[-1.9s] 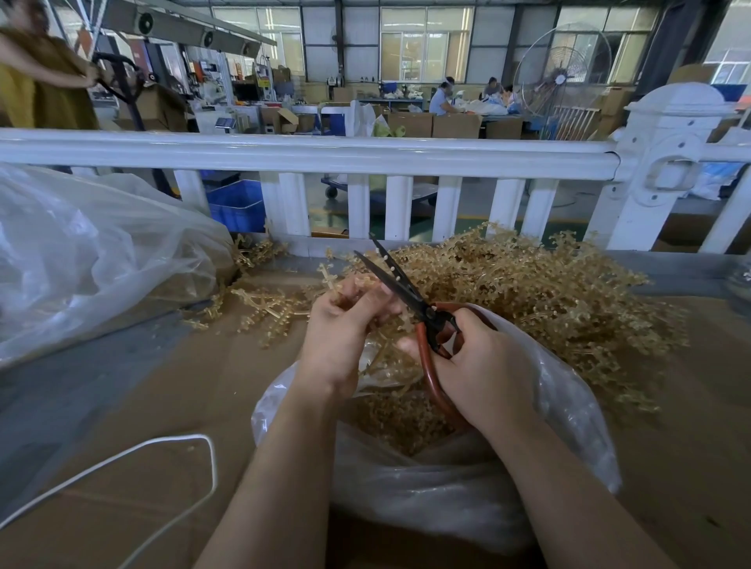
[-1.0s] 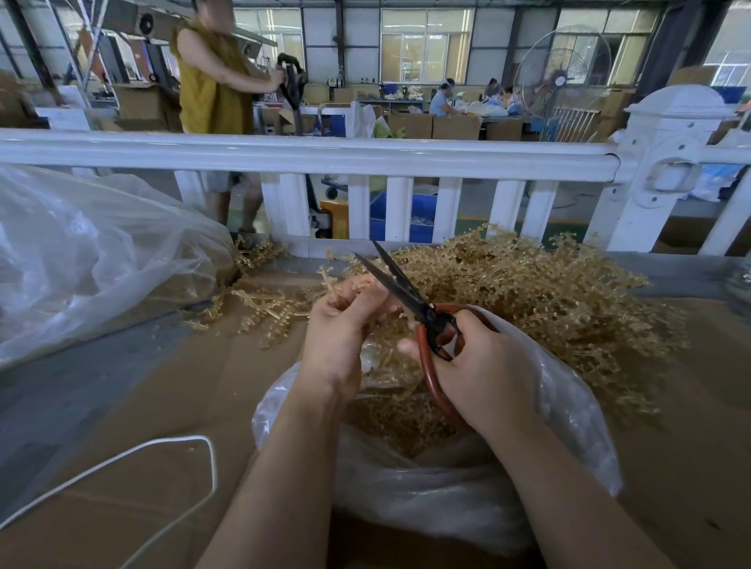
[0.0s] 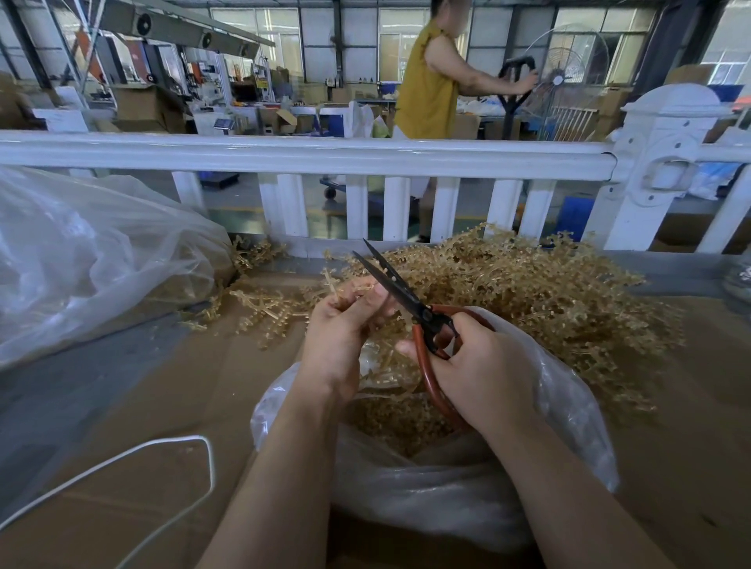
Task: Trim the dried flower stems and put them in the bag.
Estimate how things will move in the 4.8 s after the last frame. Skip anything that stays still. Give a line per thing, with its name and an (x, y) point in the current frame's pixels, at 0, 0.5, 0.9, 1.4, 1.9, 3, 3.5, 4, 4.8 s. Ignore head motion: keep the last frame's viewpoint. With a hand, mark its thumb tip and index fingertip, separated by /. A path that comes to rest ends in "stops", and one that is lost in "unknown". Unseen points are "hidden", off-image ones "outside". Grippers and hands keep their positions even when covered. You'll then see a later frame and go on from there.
red-handled scissors: (426, 317) (426, 316) (426, 316) (424, 318) (421, 319) (471, 298) (478, 295) (457, 297) (453, 300)
golden dried flower sprig: (386, 311) (385, 310) (385, 311) (382, 311) (382, 312) (414, 323) (415, 328) (410, 322) (391, 302)
left hand: (386, 290)/(394, 287) (380, 288)/(386, 282) (381, 291)/(387, 284) (382, 301)/(385, 297) (378, 300)/(380, 298) (404, 304)/(404, 303) (420, 328)/(417, 320) (405, 303)/(403, 306) (404, 301)/(398, 303)
right hand: (400, 342)/(438, 349) (401, 341)/(442, 349) (398, 342)/(443, 354) (397, 343)/(440, 349) (392, 345)/(442, 357) (439, 307)/(443, 321) (438, 304)/(439, 315) (413, 326)/(428, 317) (424, 316)/(432, 325)

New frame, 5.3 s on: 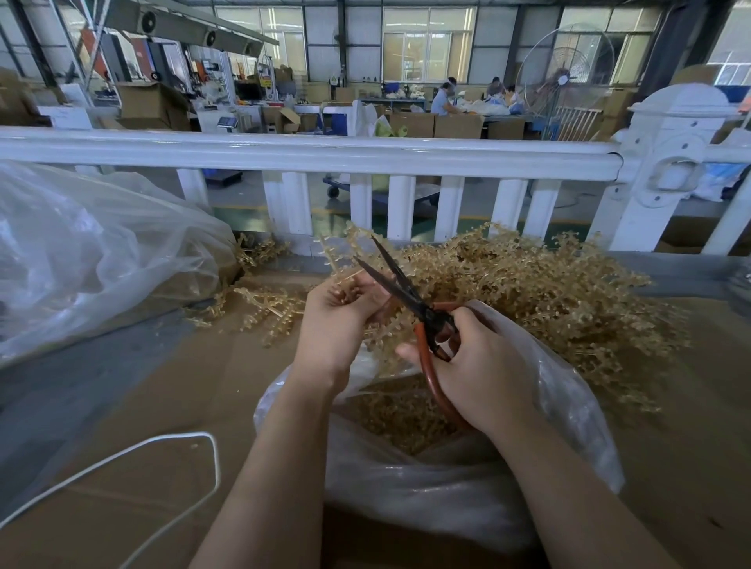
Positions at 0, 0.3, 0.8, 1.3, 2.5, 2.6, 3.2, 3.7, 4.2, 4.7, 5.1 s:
red-handled scissors: (427, 313) (428, 315) (429, 316) (433, 312) (431, 315) (430, 315) (428, 316) (429, 317) (430, 318) (431, 316) (443, 310)
left hand: (385, 292)/(394, 291) (384, 290)/(394, 288) (381, 289)/(389, 287) (377, 281)/(382, 284) (379, 281)/(389, 283) (382, 283)/(391, 283) (377, 285)/(384, 280) (376, 287)/(384, 285) (376, 286)/(386, 280) (376, 283)/(383, 277) (365, 274)/(367, 273)
right hand: (400, 347)/(435, 334) (400, 348)/(440, 343) (402, 346)/(448, 354) (404, 342)/(452, 357) (403, 341)/(458, 350) (402, 340)/(459, 348) (401, 343)/(461, 351) (402, 344)/(454, 359) (404, 340)/(455, 359) (409, 341)/(460, 360) (416, 332)/(450, 345)

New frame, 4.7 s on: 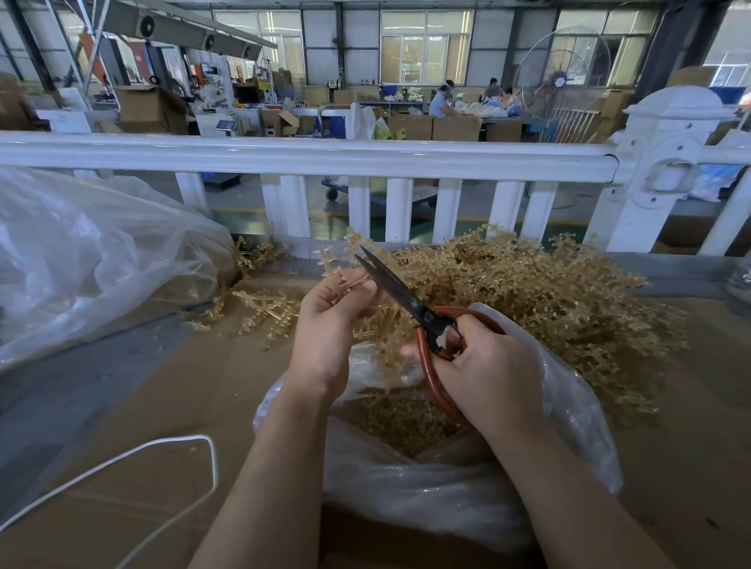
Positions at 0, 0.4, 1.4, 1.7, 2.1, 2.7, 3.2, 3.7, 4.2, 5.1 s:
red-handled scissors: (428, 319) (440, 312) (428, 318) (427, 320) (429, 321) (429, 321) (430, 321) (432, 318) (432, 317) (456, 307)
golden dried flower sprig: (375, 297) (376, 298) (380, 307) (380, 307) (382, 307) (381, 308) (386, 315) (392, 316) (393, 315) (402, 310)
left hand: (373, 286)/(381, 280) (362, 277)/(365, 276) (378, 291)/(377, 294) (377, 290)/(378, 292) (379, 288)/(383, 290) (365, 276)/(375, 277) (385, 290)/(392, 291) (386, 292)/(397, 297) (386, 290)/(394, 288) (372, 278)/(379, 278)
right hand: (406, 344)/(458, 362) (413, 335)/(448, 347) (403, 344)/(457, 352) (402, 347)/(455, 359) (404, 346)/(453, 358) (405, 347)/(448, 354) (404, 344)/(443, 343) (403, 345)/(445, 344) (406, 342)/(449, 353) (426, 314)/(451, 346)

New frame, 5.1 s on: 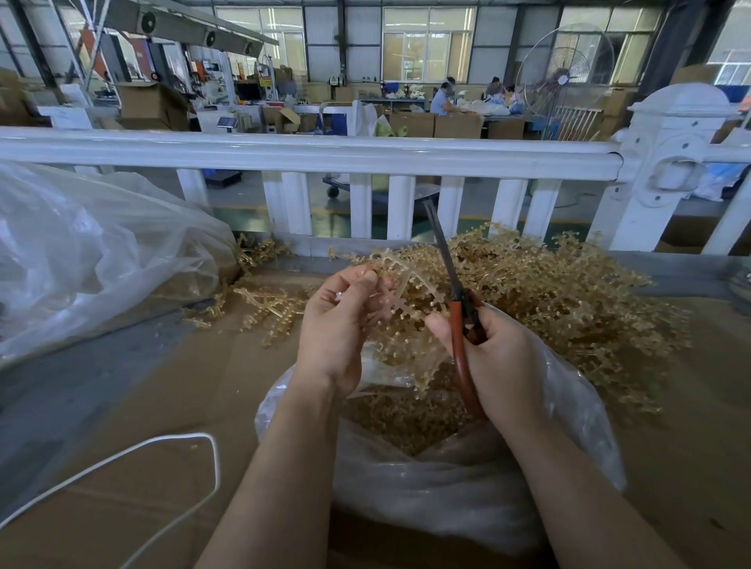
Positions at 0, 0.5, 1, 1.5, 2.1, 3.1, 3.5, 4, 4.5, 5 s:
red-handled scissors: (459, 305) (448, 309) (464, 302) (463, 299) (452, 302) (427, 321) stops
golden dried flower sprig: (405, 307) (406, 315) (421, 315) (419, 316) (400, 307) (386, 304) stops
left hand: (375, 276)/(382, 275) (387, 286)/(389, 290) (432, 325)/(418, 315) (412, 310)/(409, 305) (382, 293)/(380, 278) (382, 292)/(381, 276) (381, 290)/(380, 274) (389, 299)/(387, 287) stops
right hand: (429, 312)/(453, 344) (419, 332)/(434, 338) (441, 313)/(448, 333) (432, 314)/(450, 334) (419, 329)/(445, 321) (402, 348)/(447, 358) (403, 349)/(449, 362) (402, 347)/(446, 355) (403, 350)/(448, 360) (402, 349)/(443, 353)

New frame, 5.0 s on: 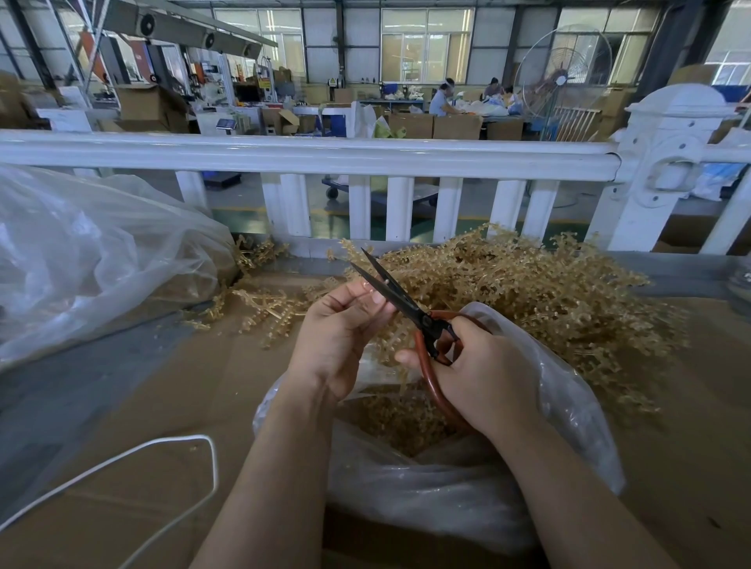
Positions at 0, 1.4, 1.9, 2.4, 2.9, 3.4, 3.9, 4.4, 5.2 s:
red-handled scissors: (425, 321) (462, 302) (446, 308) (443, 311) (430, 312) (428, 320) stops
golden dried flower sprig: (385, 305) (412, 324) (418, 331) (415, 326) (389, 308) (382, 311) stops
left hand: (385, 300)/(386, 288) (411, 326)/(397, 310) (425, 335)/(420, 323) (412, 312)/(410, 317) (382, 285)/(392, 297) (376, 290)/(392, 289) (376, 288)/(389, 291) (381, 291)/(384, 298) (378, 292)/(391, 291)
right hand: (399, 351)/(441, 356) (432, 316)/(447, 334) (422, 326)/(429, 343) (423, 334)/(431, 345) (399, 346)/(437, 336) (400, 354)/(446, 344) (401, 352)/(447, 350) (404, 350)/(446, 352) (400, 348)/(447, 346)

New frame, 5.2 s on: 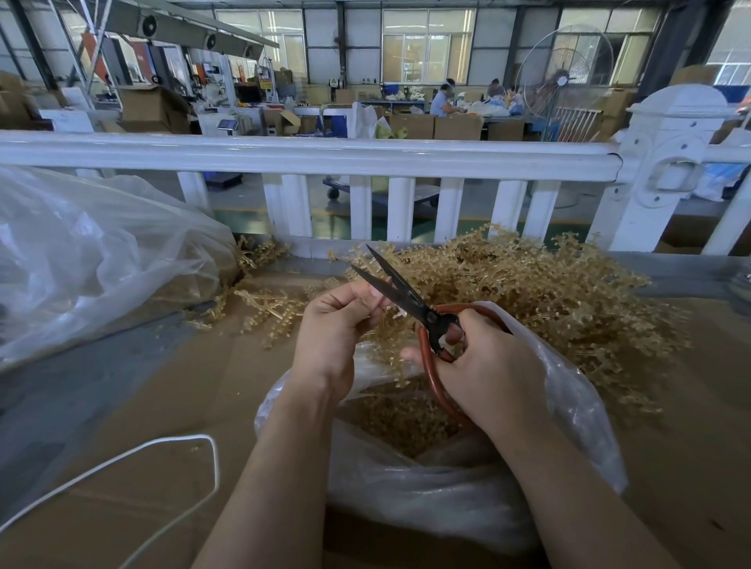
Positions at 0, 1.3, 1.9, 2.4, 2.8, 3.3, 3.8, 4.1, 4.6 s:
red-handled scissors: (429, 318) (446, 307) (442, 308) (444, 307) (437, 307) (429, 318) stops
golden dried flower sprig: (387, 312) (408, 326) (415, 329) (414, 326) (398, 316) (390, 321) stops
left hand: (380, 292)/(393, 290) (404, 313)/(409, 309) (418, 318)/(416, 312) (412, 308)/(410, 311) (387, 292)/(394, 294) (381, 291)/(396, 294) (384, 294)/(388, 293) stops
right hand: (401, 347)/(449, 345) (423, 321)/(437, 344) (425, 327)/(434, 339) (428, 322)/(437, 340) (403, 342)/(439, 331) (400, 358)/(444, 345) (402, 352)/(451, 349) (402, 349)/(452, 352) (405, 350)/(454, 356)

